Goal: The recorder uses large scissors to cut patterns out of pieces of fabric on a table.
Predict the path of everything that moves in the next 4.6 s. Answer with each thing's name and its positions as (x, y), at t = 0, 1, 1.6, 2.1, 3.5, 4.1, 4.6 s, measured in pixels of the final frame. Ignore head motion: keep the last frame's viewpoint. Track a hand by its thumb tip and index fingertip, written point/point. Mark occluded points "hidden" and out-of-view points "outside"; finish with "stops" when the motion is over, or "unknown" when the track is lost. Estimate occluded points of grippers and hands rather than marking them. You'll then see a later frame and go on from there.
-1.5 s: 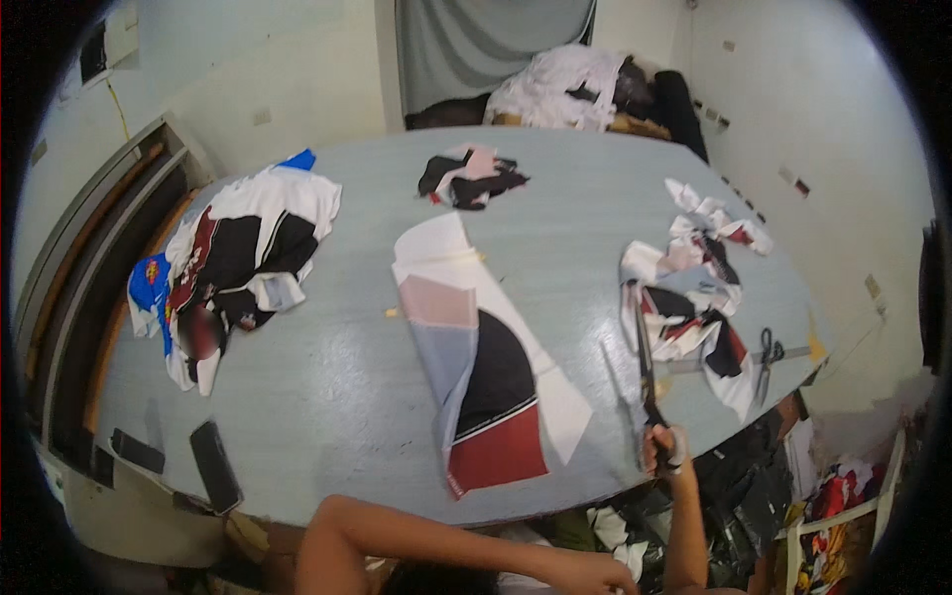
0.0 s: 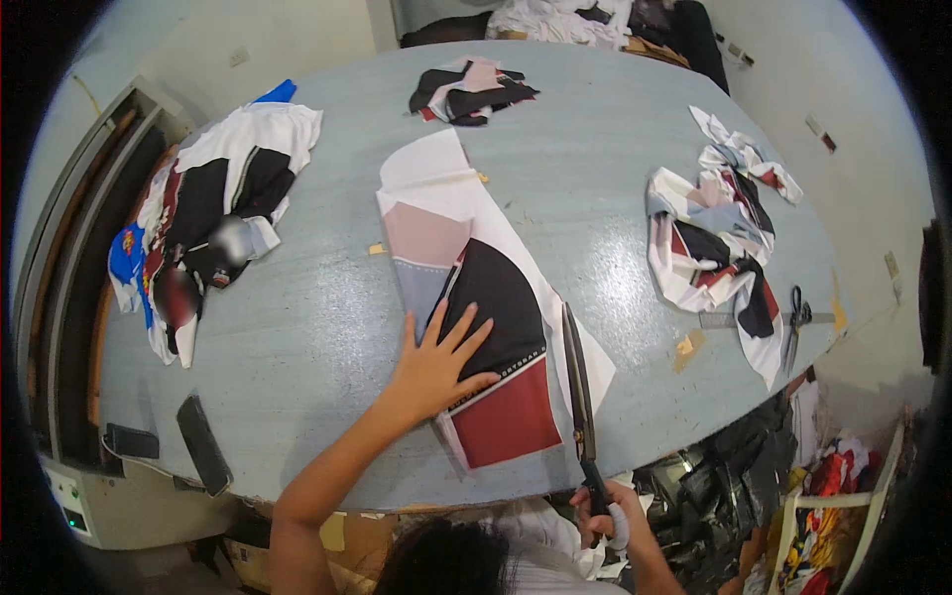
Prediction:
large black tailor's scissors: (585, 439) (584, 476) (552, 447) (556, 446) (548, 413) (565, 398) (558, 388)
black and maroon fabric panel: (483, 327) (413, 343) (404, 334) (390, 328) (382, 328) stops
left hand: (495, 384)/(487, 321) (520, 313)/(520, 272) (500, 372)/(494, 305) (504, 378)/(494, 304) (506, 387)/(491, 310) stops
right hand: (578, 525)/(575, 501) (602, 544)/(591, 536) (547, 512)/(556, 517) (550, 514)/(564, 529) (533, 466)/(561, 494) (559, 462)/(586, 466) (548, 447)/(581, 459)

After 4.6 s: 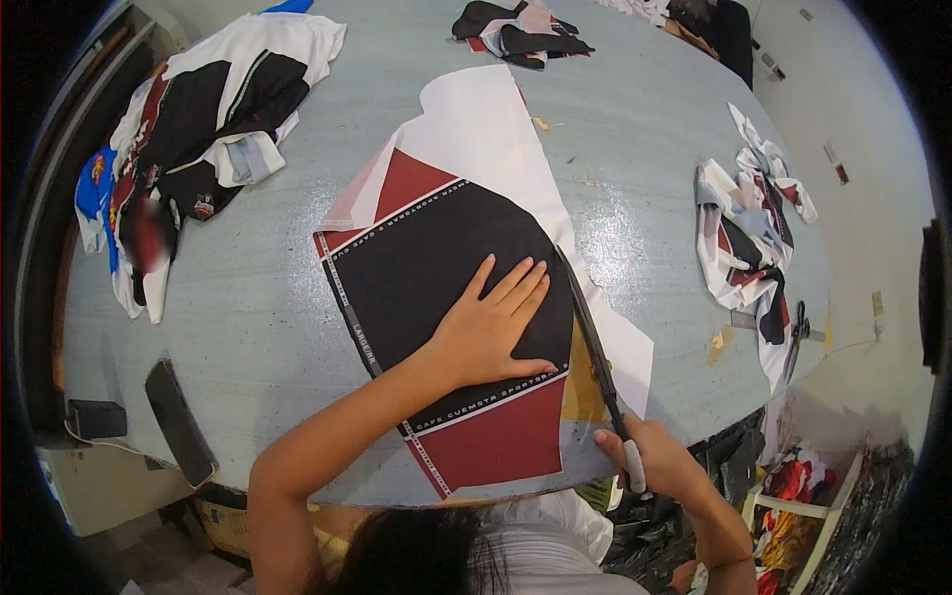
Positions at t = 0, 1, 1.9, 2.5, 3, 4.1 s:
large black tailor's scissors: (602, 369) (615, 352) (613, 394) (646, 418) (620, 406) hidden
black and maroon fabric panel: (449, 297) (446, 303) (440, 351) (480, 338) (463, 351) (460, 348)
left hand: (550, 369)/(543, 279) (548, 385)/(547, 293) (527, 300)/(522, 251) (567, 322)/(555, 252) (541, 347)/(513, 265) (542, 352)/(505, 262)
right hand: (597, 433)/(614, 443) (622, 414)/(649, 425) (638, 464)/(644, 461) (660, 481)/(657, 485) (633, 465)/(636, 467) unknown

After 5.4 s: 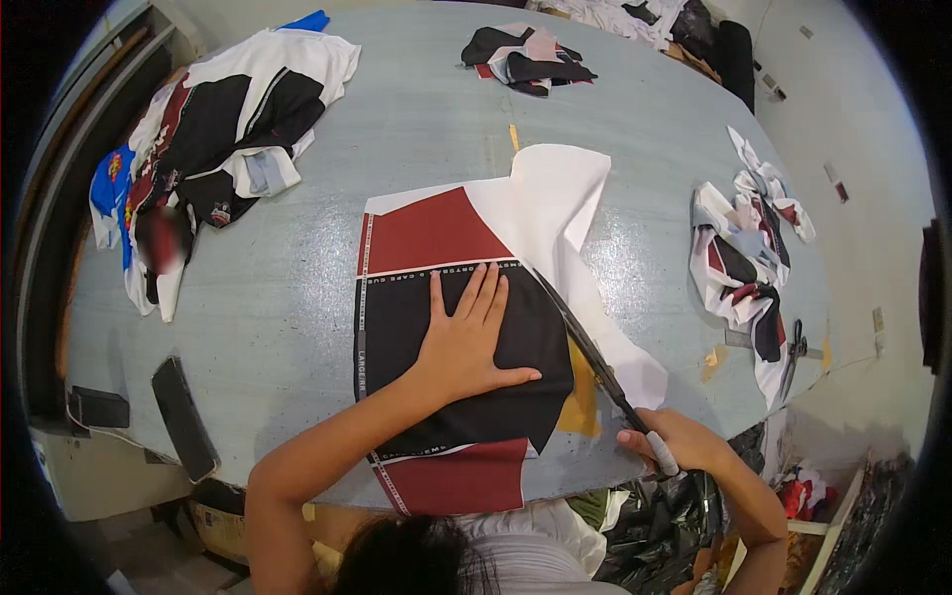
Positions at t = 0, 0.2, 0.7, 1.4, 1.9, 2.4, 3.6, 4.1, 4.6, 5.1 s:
large black tailor's scissors: (605, 376) (608, 377) (601, 361) (604, 355) (589, 332) (576, 318) (531, 296) (526, 285) (665, 469) (620, 427)
black and maroon fabric panel: (458, 357) (456, 358) (452, 361) (450, 349) (451, 350) (449, 351) (436, 350) (432, 355) (442, 366) (480, 350)
white fabric offcut: hidden hidden hidden hidden hidden hidden (568, 237) (568, 237) (722, 476) hidden
right hand: (618, 437)/(643, 443) (620, 437)/(649, 442) (615, 422)/(640, 425) (617, 413)/(642, 408) (607, 397)/(638, 398) (588, 376)/(625, 391) (524, 329)/(572, 377) (516, 308)/(532, 352) (626, 476)/(604, 477) (620, 499)/(595, 501)

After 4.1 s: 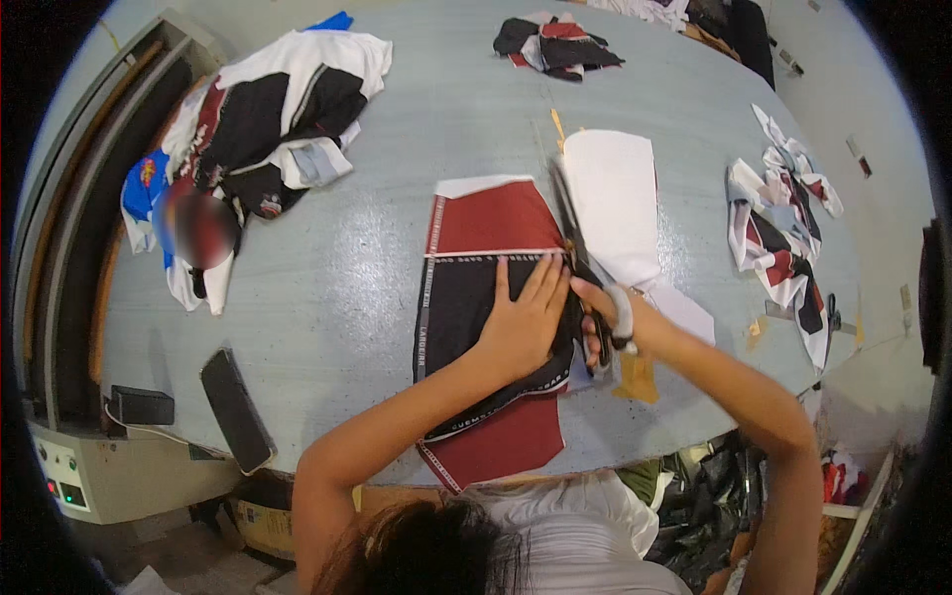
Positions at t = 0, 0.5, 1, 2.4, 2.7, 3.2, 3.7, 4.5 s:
large black tailor's scissors: (580, 260) (716, 435) (673, 395) (666, 433) (688, 447) (678, 419) stops
black and maroon fabric panel: (491, 335) (502, 344) (537, 327) (479, 323) (478, 322) (472, 327) (475, 325) hidden
white fabric offcut: (617, 216) (769, 439) hidden hidden hidden hidden hidden hidden
left hand: (547, 338)/(561, 276) (562, 307)/(538, 251) (515, 280)/(487, 234) (623, 352)/(626, 286) (627, 359)/(621, 270) (628, 351)/(616, 270) (632, 348)/(620, 269) unknown
right hand: (573, 282)/(589, 325) (681, 443)/(660, 445) (676, 465)/(651, 471) (682, 500)/(676, 497) (718, 504)/(704, 511) (686, 486)/(688, 485) (679, 483)/(690, 483) (682, 483)/(697, 482)

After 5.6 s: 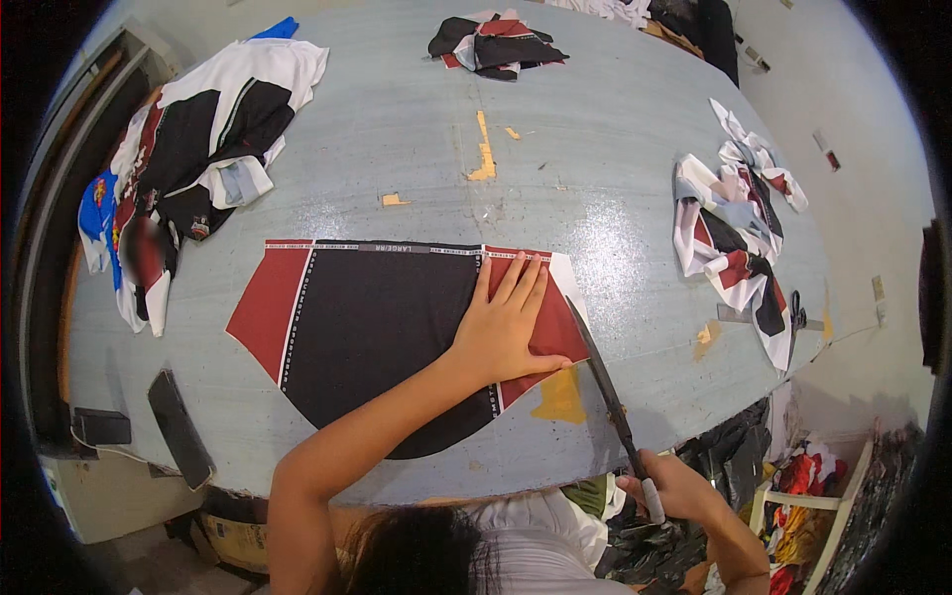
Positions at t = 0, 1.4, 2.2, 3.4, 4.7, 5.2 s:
large black tailor's scissors: (616, 411) (611, 393) (600, 372) (590, 361) (697, 412) (713, 405)
black and maroon fabric panel: hidden (396, 341) (397, 338) (409, 352) (497, 117) (496, 62)
right hand: (616, 480)/(640, 484) (609, 456)/(640, 466) (597, 428)/(626, 446) (584, 416)/(608, 439) (665, 431)/(637, 445) (685, 436)/(668, 445)

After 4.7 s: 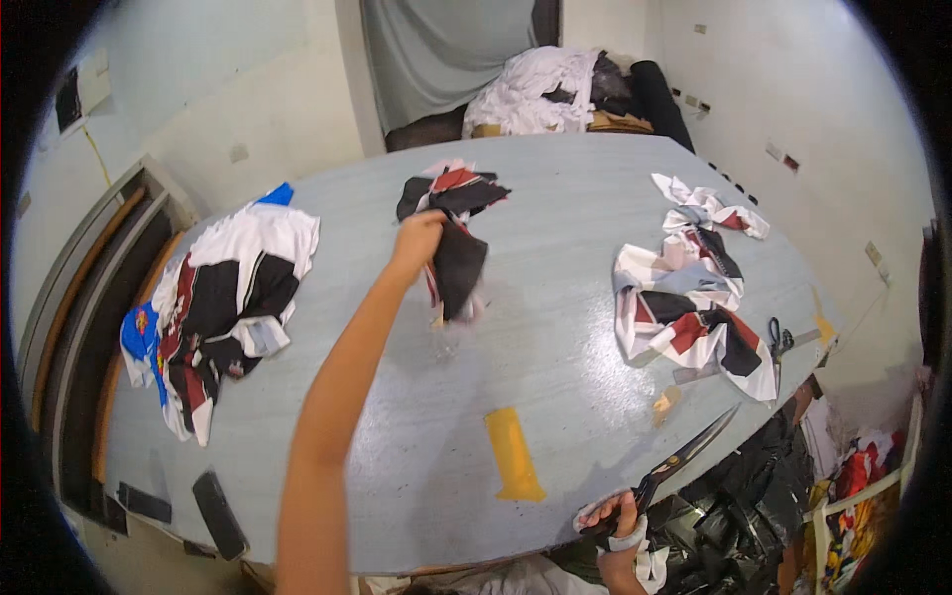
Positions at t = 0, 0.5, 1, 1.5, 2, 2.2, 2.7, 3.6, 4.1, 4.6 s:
large black tailor's scissors: (666, 469) (697, 457) (737, 489) (717, 468) (668, 457) (660, 467) (604, 498) (610, 523) (611, 513) (610, 511)
black and maroon fabric panel: (454, 265) (447, 214) stops
white fabric sheet with two black and maroon panels: (687, 320) (687, 327) (605, 339) (529, 367) (497, 394) (502, 404) (486, 366) (475, 381) (469, 380) hidden
left hand: (448, 232)/(457, 224) (638, 353)/(606, 339) (522, 307)/(510, 290) (438, 475)/(444, 395) (575, 504)/(582, 456) (585, 472)/(597, 470) (432, 280)/(413, 262) (521, 476)/(509, 417) (516, 483)/(465, 416) unknown
right hand: (637, 493)/(615, 511) (673, 493)/(660, 506) (722, 497)/(702, 510) (705, 498)/(687, 512) (685, 506)/(661, 517) (680, 519)/(660, 530) (627, 539)/(626, 563) (641, 577)/(651, 571) (632, 565)/(652, 561) (628, 566)/(656, 562)

